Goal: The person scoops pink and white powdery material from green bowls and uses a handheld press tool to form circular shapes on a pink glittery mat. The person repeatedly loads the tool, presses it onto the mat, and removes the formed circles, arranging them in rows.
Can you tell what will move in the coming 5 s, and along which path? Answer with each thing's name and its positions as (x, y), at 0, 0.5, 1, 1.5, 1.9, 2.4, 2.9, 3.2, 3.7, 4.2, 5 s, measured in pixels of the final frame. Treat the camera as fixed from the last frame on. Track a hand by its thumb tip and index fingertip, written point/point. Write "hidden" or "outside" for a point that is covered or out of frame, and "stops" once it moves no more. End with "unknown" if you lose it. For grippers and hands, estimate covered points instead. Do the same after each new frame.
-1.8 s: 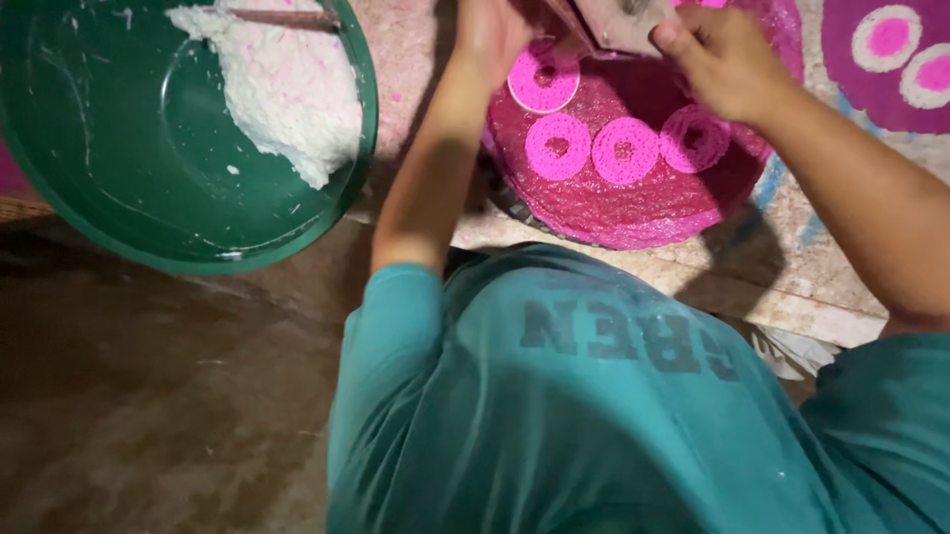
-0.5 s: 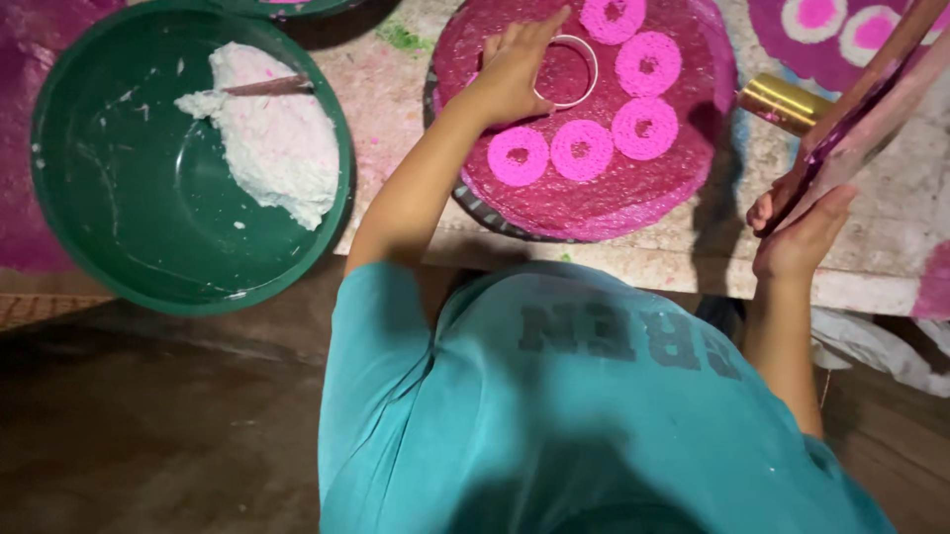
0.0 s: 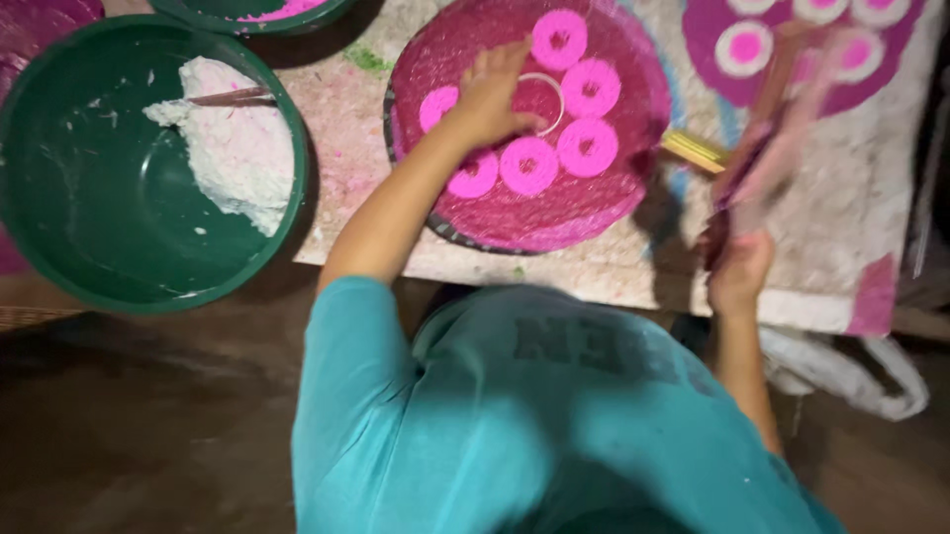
pink-stained wooden press with brass nozzle: (769, 145) (444, 279) (43, 219) outside outside outside outside (72, 13) (80, 72) (38, 75) (20, 46)
thin white ring mold: (533, 104) (514, 98) stops
left hand: (550, 143)/(548, 42) (413, 314)/(425, 245) outside/(26, 218) outside outside outside outside (112, 59)/outside (113, 64)/(95, 34) (70, 62)/(64, 37) (42, 33)/outside
right hand: (746, 233)/(710, 228) (475, 254)/(479, 208) (181, 225)/(196, 181) unknown

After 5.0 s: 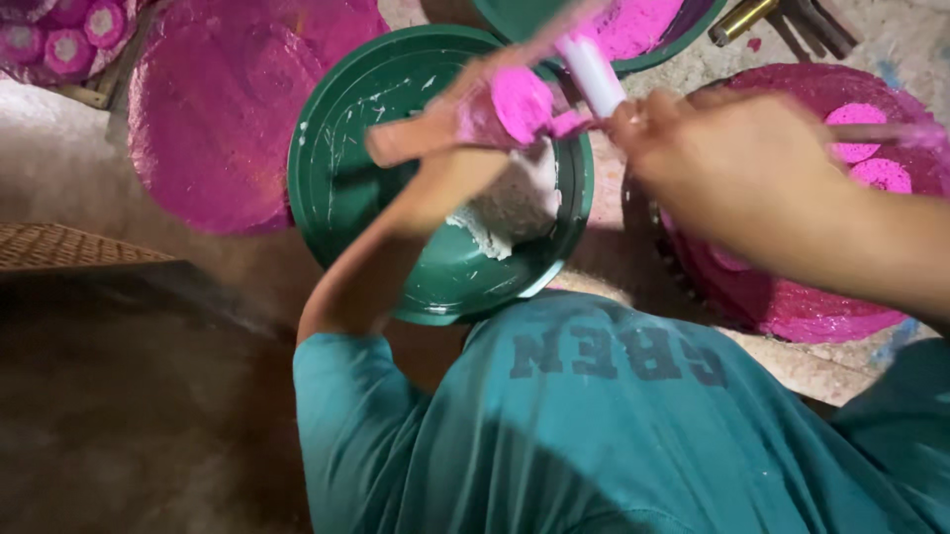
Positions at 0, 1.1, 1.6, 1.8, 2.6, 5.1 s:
pink-stained wooden press with brass nozzle: (499, 110) outside (673, 174) (705, 265) outside outside
thin white ring mold: (818, 231) (818, 231) (818, 231) (818, 231) (818, 231) (852, 264)
wooden scooping stick with pink dough: (601, 123) (622, 32) (723, 38) hidden hidden hidden
round tray with pink glittery mat: (802, 252) (802, 252) (802, 252) (802, 252) (817, 263) outside
left hand: (530, 105)/(527, 60) outside (644, 226)/(649, 187) (711, 305)/(718, 245) (719, 215)/(691, 189) (874, 253)/(905, 205)
right hand: (670, 150)/(648, 117) (659, 77)/(641, 41) (938, 121)/(844, 32) (845, 359)/(844, 315) outside outside

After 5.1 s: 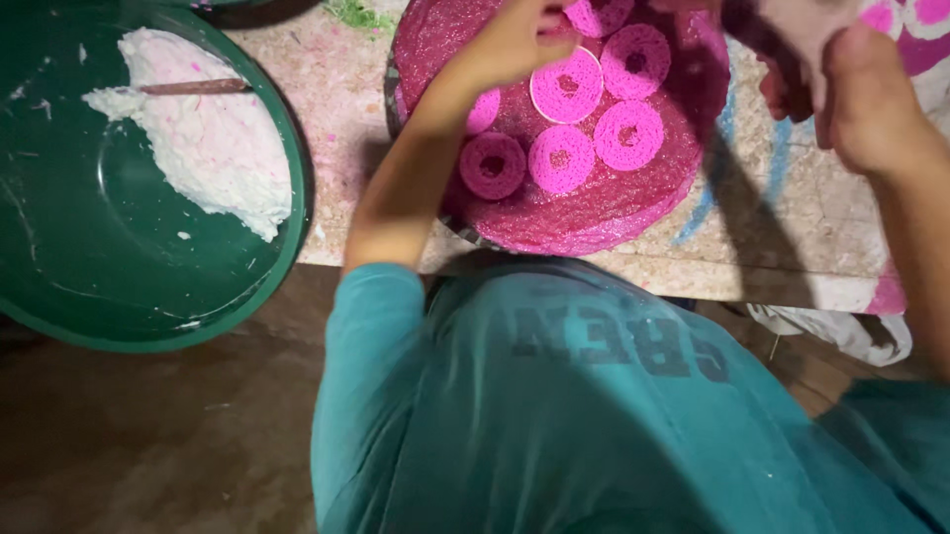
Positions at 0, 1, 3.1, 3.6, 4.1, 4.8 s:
pink-stained wooden press with brass nozzle: (799, 33) (918, 168) (567, 136) (529, 133) (510, 133) (662, 123)
thin white ring mold: (566, 85) hidden (509, 148) (509, 148) (509, 148) (503, 139)
right hand: (855, 45)/(763, 31) (931, 248)/(818, 193) (639, 80)/(636, 140) (595, 94)/(639, 118) (563, 94)/(595, 106) (695, 60)/(676, 91)

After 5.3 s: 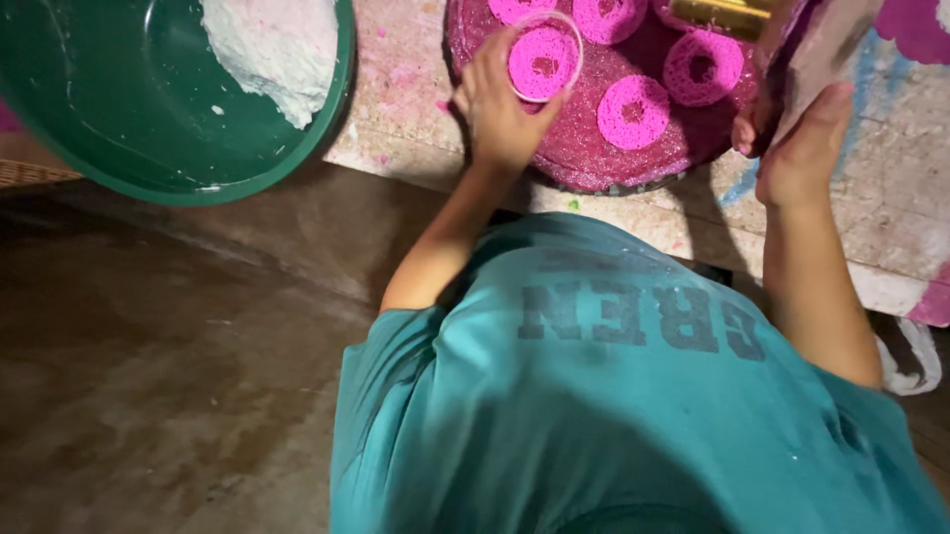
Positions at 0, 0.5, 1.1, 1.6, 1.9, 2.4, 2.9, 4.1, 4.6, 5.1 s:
pink-stained wooden press with brass nozzle: (809, 52) outside (825, 181) outside stops
white-stained wooden press with brass nozzle: hidden hidden hidden outside outside outside outside (30, 94) outside outside
thin white ring mold: (543, 56) (451, 174) (417, 125) (367, 67) stops
left hand: (569, 94)/(503, 24) (488, 196)/(413, 154) (447, 125)/(410, 86) (473, 30)/outside outside outside (356, 13)/outside outside (85, 87)/(47, 19) (40, 35)/outside
right hand: (852, 96)/(772, 96) (898, 162)/(855, 152) (750, 215)/(809, 225) outside outside outside outside (430, 61)/outside (191, 70)/(214, 41) outside

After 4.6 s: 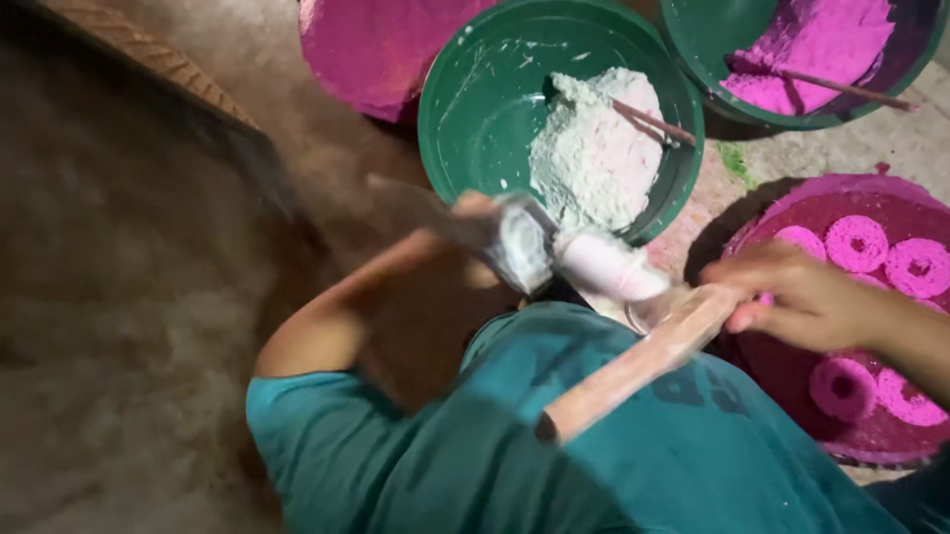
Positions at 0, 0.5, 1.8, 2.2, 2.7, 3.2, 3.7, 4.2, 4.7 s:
white-stained wooden press with brass nozzle: (572, 267) (463, 125) (447, 148) (439, 139) (522, 92) (852, 198) outside outside outside
wooden scooping stick with white dough: (647, 120) (628, 108) (584, 109) (554, 105) (681, 177) (744, 245) (849, 283) (808, 256) (790, 239)
left hand: (533, 245)/(546, 202) (500, 186)/(498, 147) (486, 166)/(456, 125) (488, 163)/(460, 128) (547, 123)/(530, 68) (738, 232)/(747, 200) (834, 258)/(858, 204) (813, 160)/(823, 90) (757, 141)/(778, 72)
right hand: (709, 334)/(701, 307) (646, 92)/(664, 58) (628, 98)/(628, 94) (574, 157)/(563, 146) (763, 195)/(726, 185) (819, 273)/(813, 240) (932, 332)/(941, 310) (845, 306)/(864, 260) (837, 282)/(835, 253)

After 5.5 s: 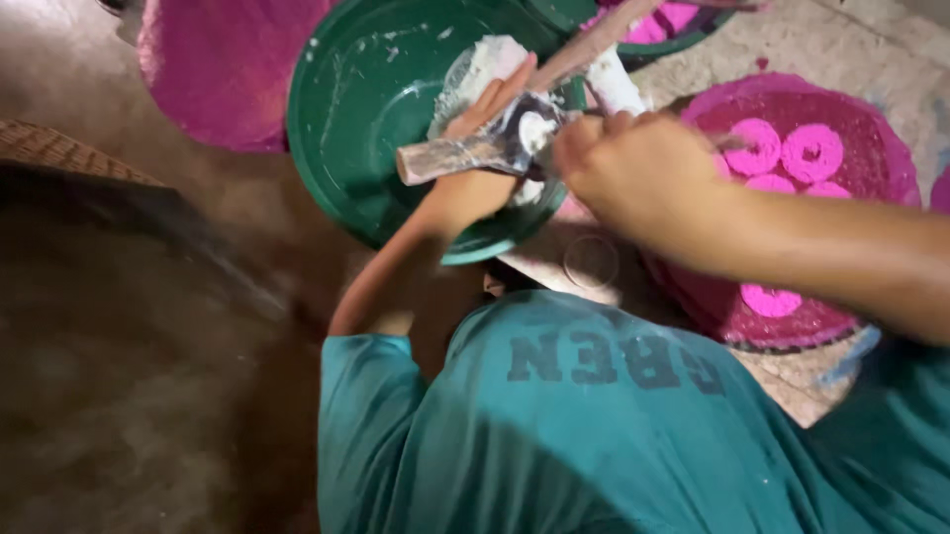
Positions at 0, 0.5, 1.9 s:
white-stained wooden press with brass nozzle: (527, 131) (435, 76) (891, 255)
wooden scooping stick with white dough: (572, 148) (507, 91) (648, 134)
left hand: (532, 139)/(530, 78) (448, 87)/(432, 32) (840, 272)/(869, 230)
right hand: (595, 165)/(596, 144) (542, 138)/(531, 100) outside

